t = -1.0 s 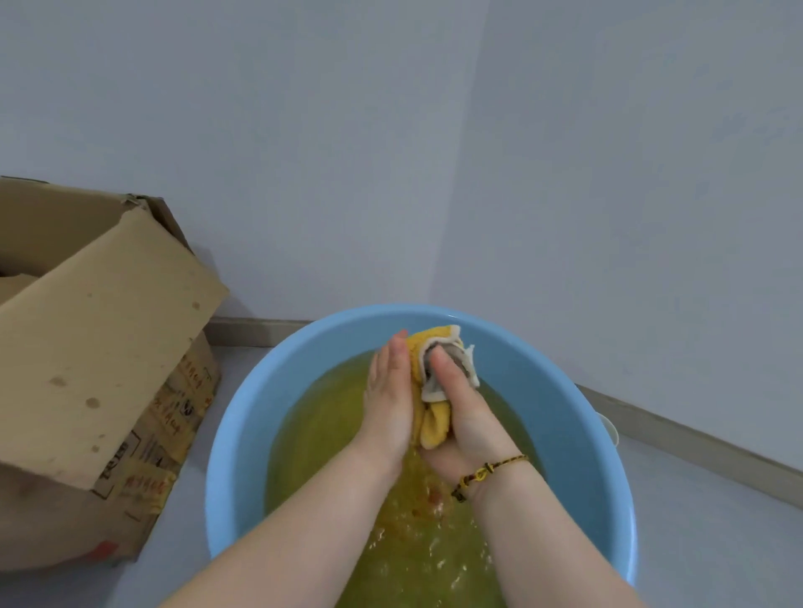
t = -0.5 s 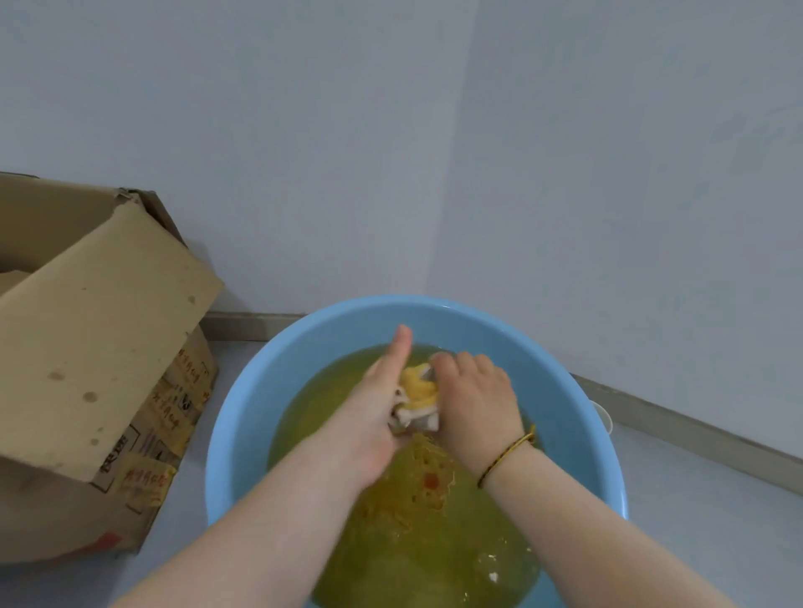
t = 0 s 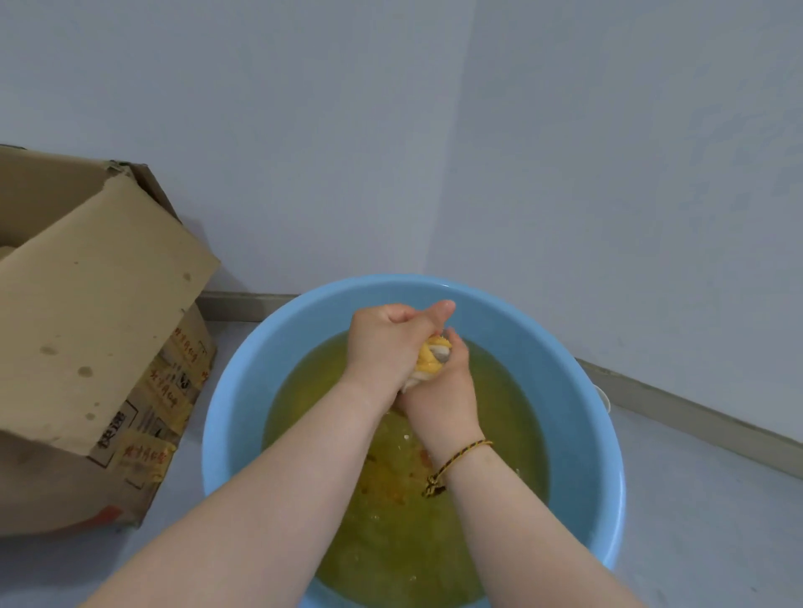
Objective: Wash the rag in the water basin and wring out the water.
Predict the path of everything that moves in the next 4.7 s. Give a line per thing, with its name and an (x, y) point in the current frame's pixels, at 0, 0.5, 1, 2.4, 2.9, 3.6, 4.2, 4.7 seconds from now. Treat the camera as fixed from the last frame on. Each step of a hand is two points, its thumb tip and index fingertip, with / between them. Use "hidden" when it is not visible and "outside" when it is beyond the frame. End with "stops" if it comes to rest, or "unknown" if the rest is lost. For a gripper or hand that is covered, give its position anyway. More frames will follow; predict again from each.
yellow and grey rag: (428, 360) (420, 374) (408, 399) (478, 321) (494, 322) (518, 381) (564, 374) (573, 364)
left hand: (448, 303)/(440, 331) (436, 318)/(431, 349) (423, 336)/(420, 368) (417, 310)/(428, 300) (456, 309)/(453, 283) (572, 271)/(541, 301) (574, 318)/(597, 318) (598, 357)/(582, 290)
right hand: (386, 372)/(428, 320) (384, 404)/(394, 384) (423, 401)/(415, 359) (438, 334)/(441, 312) (547, 367)/(511, 326) (523, 320)/(559, 300) (571, 322)/(563, 331) (613, 327)/(581, 342)

